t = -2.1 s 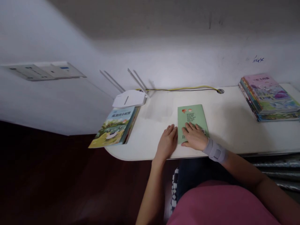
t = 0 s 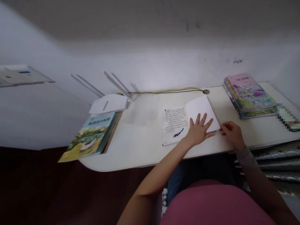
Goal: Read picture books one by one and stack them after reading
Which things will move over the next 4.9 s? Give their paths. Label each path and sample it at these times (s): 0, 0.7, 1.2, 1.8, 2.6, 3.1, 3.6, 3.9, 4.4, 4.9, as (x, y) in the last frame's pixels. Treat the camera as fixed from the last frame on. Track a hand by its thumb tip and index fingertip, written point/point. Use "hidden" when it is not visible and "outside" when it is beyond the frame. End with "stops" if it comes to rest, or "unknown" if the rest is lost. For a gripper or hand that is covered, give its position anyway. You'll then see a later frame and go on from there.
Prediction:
green picture book: (189, 121) (185, 124) (186, 124) (187, 125) (188, 127) (189, 126) (188, 125) (189, 124) stops
left hand: (215, 134)/(212, 119) (206, 136)/(206, 125) (210, 135)/(207, 124) (214, 135)/(209, 122) (215, 138)/(210, 125) unknown
right hand: (220, 125)/(221, 126) (213, 135)/(213, 124) (214, 135)/(214, 123) (213, 135)/(214, 122) (213, 135)/(214, 123) (214, 135)/(213, 124) (211, 116)/(211, 107) stops

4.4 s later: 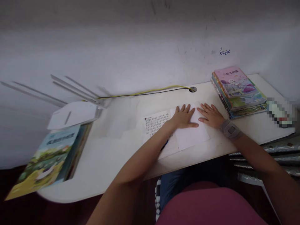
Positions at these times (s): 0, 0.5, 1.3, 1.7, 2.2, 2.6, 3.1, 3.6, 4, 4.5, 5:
green picture book: (175, 130) (175, 129) (176, 128) (175, 129) (175, 129) (176, 128) (178, 127) (179, 126) (179, 129) stops

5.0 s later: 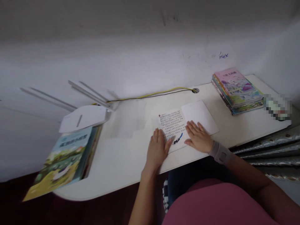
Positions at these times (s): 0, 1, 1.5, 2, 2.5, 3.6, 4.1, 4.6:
green picture book: (185, 125) (187, 122) (188, 123) (190, 122) stops
left hand: (171, 140)/(161, 130) (170, 140)/(161, 130) (168, 140)/(161, 131) (169, 140)/(162, 131) (171, 139)/(163, 130) (168, 138)/(163, 131) (164, 139)/(163, 131) (164, 138)/(162, 131)
right hand: (184, 142)/(185, 127) (187, 142)/(185, 128) (189, 141)/(186, 128) (191, 140)/(189, 128) stops

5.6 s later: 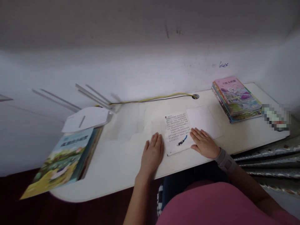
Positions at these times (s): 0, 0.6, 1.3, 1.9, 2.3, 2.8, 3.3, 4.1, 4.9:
green picture book: (190, 130) (191, 129) (190, 129) (188, 128) (192, 125) (194, 128) (197, 128) (195, 128) (198, 128)
left hand: (162, 144)/(161, 136) (162, 144)/(161, 135) (175, 142)/(169, 132) (158, 129)/(166, 126) (206, 145)/(203, 129) (178, 140)/(172, 130) (182, 142)/(177, 132) (181, 143)/(177, 133) (184, 144)/(176, 133)
right hand: (191, 146)/(189, 133) (193, 146)/(190, 134) (191, 147)/(188, 135) (189, 149)/(188, 134) (213, 133)/(220, 119) (203, 137)/(200, 127) (188, 150)/(184, 136) (184, 140)/(180, 133) (183, 118)/(183, 115)

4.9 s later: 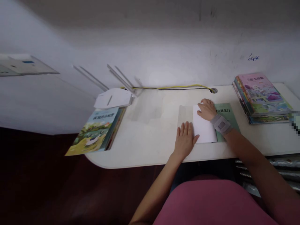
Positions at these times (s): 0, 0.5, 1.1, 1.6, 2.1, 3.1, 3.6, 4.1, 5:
green picture book: (213, 123) (213, 123) (212, 124) (209, 124) (209, 124) (208, 124) (207, 124) (207, 124) (209, 131)
left hand: (197, 136)/(191, 124) (198, 136)/(190, 124) (197, 136)/(191, 124) (195, 136)/(188, 122) (187, 136)/(180, 122) (190, 153)/(183, 138) (193, 160)/(184, 142) (193, 159)/(184, 141) (178, 134)/(181, 131)
right hand: (198, 111)/(199, 108) (198, 111)/(198, 109) (205, 127)/(205, 113) (197, 134)/(201, 118) (198, 129)/(201, 114) (194, 130)/(196, 121) (177, 145)/(173, 128) (173, 116)/(174, 105) (195, 159)/(190, 140)

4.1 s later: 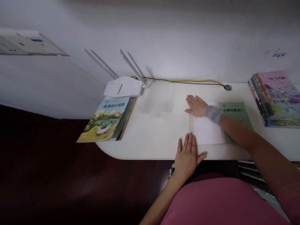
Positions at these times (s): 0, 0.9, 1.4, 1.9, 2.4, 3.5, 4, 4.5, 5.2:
green picture book: (221, 122) (225, 129) (225, 128) (233, 119) (224, 124) (228, 124) (227, 124) (227, 111) (282, 88)
left hand: (206, 156)/(196, 137) (194, 130)/(195, 127) (216, 126)/(206, 105) (256, 131)/(248, 114) (250, 151)/(243, 131) (236, 138)/(234, 125) (226, 134)/(221, 126) (226, 127)/(219, 114) (283, 97)/(280, 85)
right hand: (185, 111)/(186, 100) (208, 156)/(204, 137) (211, 153)/(220, 124) (253, 133)/(252, 122) (245, 132)/(241, 133) (227, 107)/(227, 99) (234, 133)/(234, 120) (244, 125)/(239, 116) (235, 127)/(233, 123)

